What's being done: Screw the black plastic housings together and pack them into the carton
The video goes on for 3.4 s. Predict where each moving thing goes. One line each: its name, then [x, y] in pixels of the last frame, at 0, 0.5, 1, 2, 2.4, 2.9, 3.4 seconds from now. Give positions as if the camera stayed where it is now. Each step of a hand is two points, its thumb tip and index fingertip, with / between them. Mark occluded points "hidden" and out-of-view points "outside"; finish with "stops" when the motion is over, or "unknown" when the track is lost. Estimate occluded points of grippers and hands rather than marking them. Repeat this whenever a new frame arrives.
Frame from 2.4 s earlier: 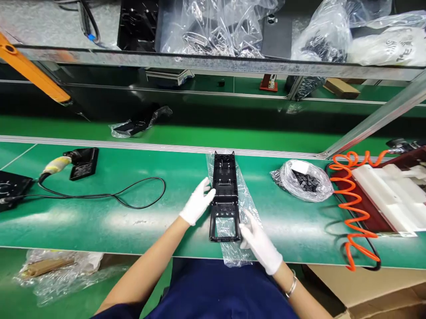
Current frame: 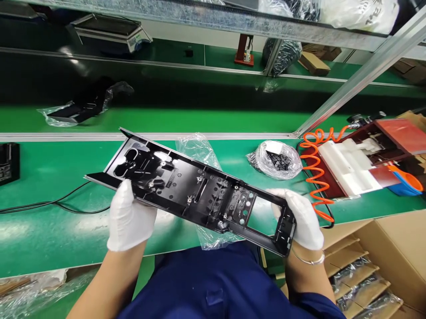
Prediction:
long black plastic housing: [196, 192] [198, 189] [179, 183] [170, 193] [166, 192] [165, 191] [205, 201]
small black plastic insert: hidden hidden hidden hidden [280, 160] [255, 153] [191, 137]
left hand: [125, 176]/[141, 163] [136, 172]/[144, 159] [152, 164]/[160, 160] [132, 173]/[156, 155] [124, 172]/[149, 151] [123, 172]/[147, 149] [172, 162]/[208, 155]
right hand: [284, 195]/[266, 194] [281, 194]/[265, 189] [253, 190]/[253, 179] [281, 164]/[275, 160] [284, 160]/[280, 160] [298, 176]/[293, 176] [201, 140]/[208, 144]

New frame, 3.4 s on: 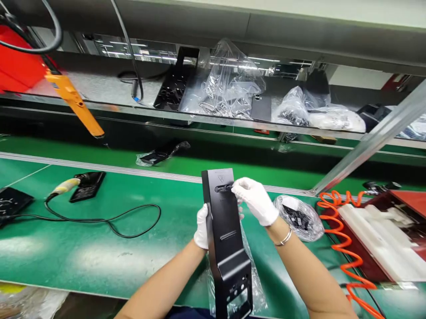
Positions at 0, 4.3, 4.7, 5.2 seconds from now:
long black plastic housing: [227, 241] outside outside outside
left hand: [209, 202]/[234, 201] [274, 268]/[273, 260] [275, 268]/[274, 261] [270, 266]/[271, 262]
right hand: [233, 190]/[236, 192] outside outside unknown

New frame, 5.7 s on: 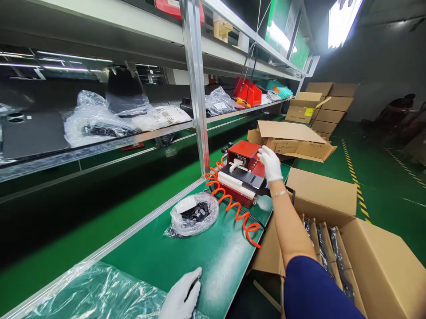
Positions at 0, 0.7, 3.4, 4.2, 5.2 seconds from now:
long black plastic housing: [249, 179] [249, 179] [267, 207] outside [47, 252]
left hand: [195, 283]/[200, 271] [196, 286]/[202, 274] [175, 290]/[174, 247] outside [87, 303]/[72, 282]
right hand: [259, 152]/[254, 151] [191, 261]/[200, 265] [309, 191]/[310, 158] outside/[81, 314] [103, 291]/[122, 268]

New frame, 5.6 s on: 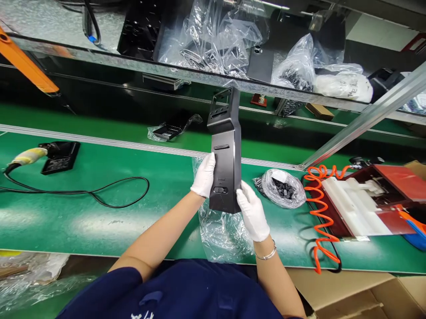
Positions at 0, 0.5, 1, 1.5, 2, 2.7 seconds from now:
long black plastic housing: [225, 151] [214, 157] [220, 167] [230, 184] [229, 189] [220, 152]
right hand: [237, 191]/[234, 179] [220, 214]/[216, 196] [228, 190]/[235, 178] [236, 170]/[238, 177] [234, 169]/[237, 175] [269, 181]/[253, 183]

